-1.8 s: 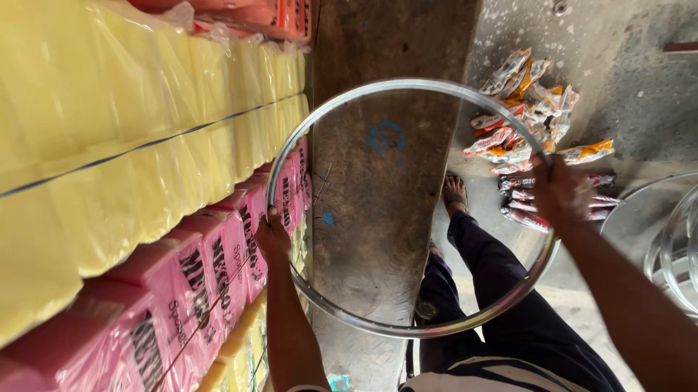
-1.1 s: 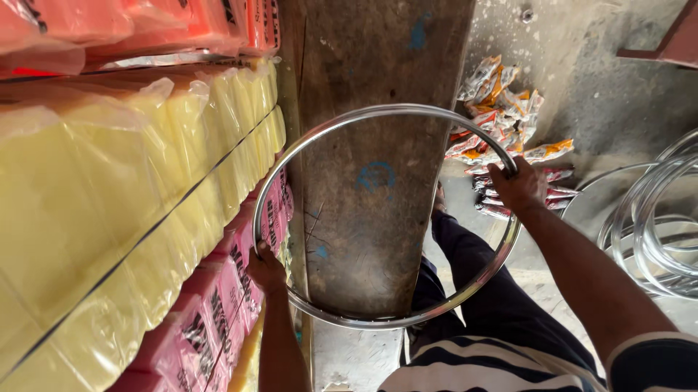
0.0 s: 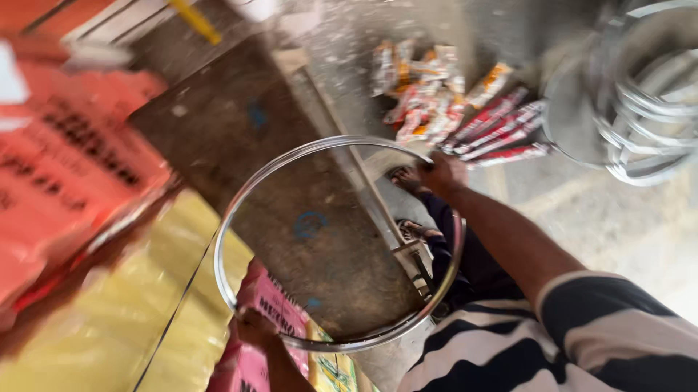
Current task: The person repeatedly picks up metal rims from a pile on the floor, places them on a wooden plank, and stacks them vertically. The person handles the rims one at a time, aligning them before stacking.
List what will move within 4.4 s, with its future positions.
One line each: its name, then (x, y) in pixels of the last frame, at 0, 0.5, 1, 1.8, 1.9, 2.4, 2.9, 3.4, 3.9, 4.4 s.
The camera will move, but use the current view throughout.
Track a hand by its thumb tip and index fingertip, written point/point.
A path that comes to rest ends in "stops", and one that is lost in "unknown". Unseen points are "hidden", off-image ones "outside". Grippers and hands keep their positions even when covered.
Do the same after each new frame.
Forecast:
pair of chrome bicycle rims: (339, 243) (340, 218) (360, 244) (375, 378) outside outside outside outside outside outside
left hand: (240, 301)/(251, 307) (243, 275)/(223, 280) (477, 292)/(456, 268) outside outside outside outside outside outside outside
right hand: (416, 161)/(431, 164) (409, 145)/(434, 142) (354, 229)/(360, 217) (441, 298)/(425, 281) (475, 342)/(447, 337) outside/(479, 383) outside/(477, 377) outside/(501, 373) outside/(488, 378) (489, 391)/(485, 356)

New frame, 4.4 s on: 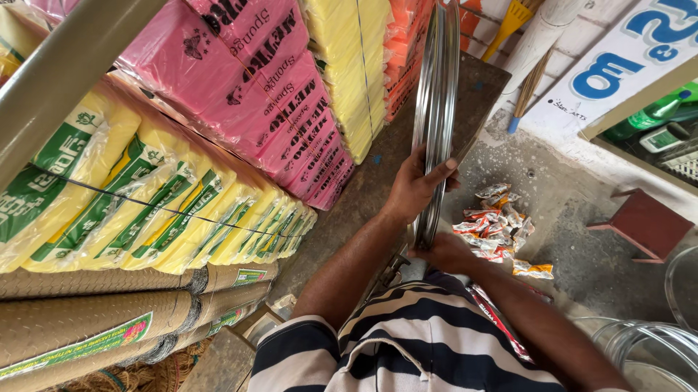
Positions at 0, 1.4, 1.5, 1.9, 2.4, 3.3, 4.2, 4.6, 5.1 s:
pair of chrome bicycle rims: (436, 123) (448, 118) (449, 120) (450, 118) (452, 117) (458, 118) (464, 114) stops
left hand: (451, 162)/(449, 155) (422, 138)/(466, 147) (423, 137)/(466, 145) (428, 136)/(470, 145) (428, 134)/(472, 144) (430, 129)/(473, 145) (434, 134)/(474, 152) (433, 133)/(473, 150) (431, 124)/(472, 141)
right hand: (410, 255)/(420, 255) (426, 243)/(438, 240) (423, 246)/(433, 243) (434, 228)/(444, 227) (442, 219)/(444, 220) (425, 245)/(433, 241) (450, 213)/(446, 216) (428, 234)/(432, 234) (424, 234)/(428, 229)

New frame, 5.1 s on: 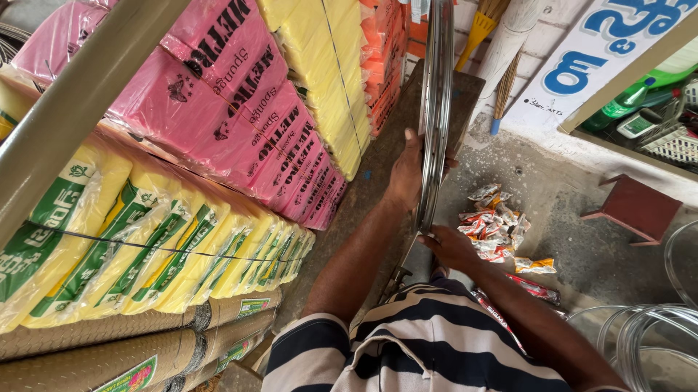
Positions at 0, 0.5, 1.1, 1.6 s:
pair of chrome bicycle rims: (436, 112) (435, 114) (443, 114) (470, 118)
left hand: (405, 132)/(447, 142) (409, 138)/(452, 149) (441, 158)/(450, 156) (379, 89)/(366, 84)
right hand: (418, 238)/(421, 232) (434, 217)/(439, 222) (432, 221)/(438, 225) (548, 158)/(614, 123)

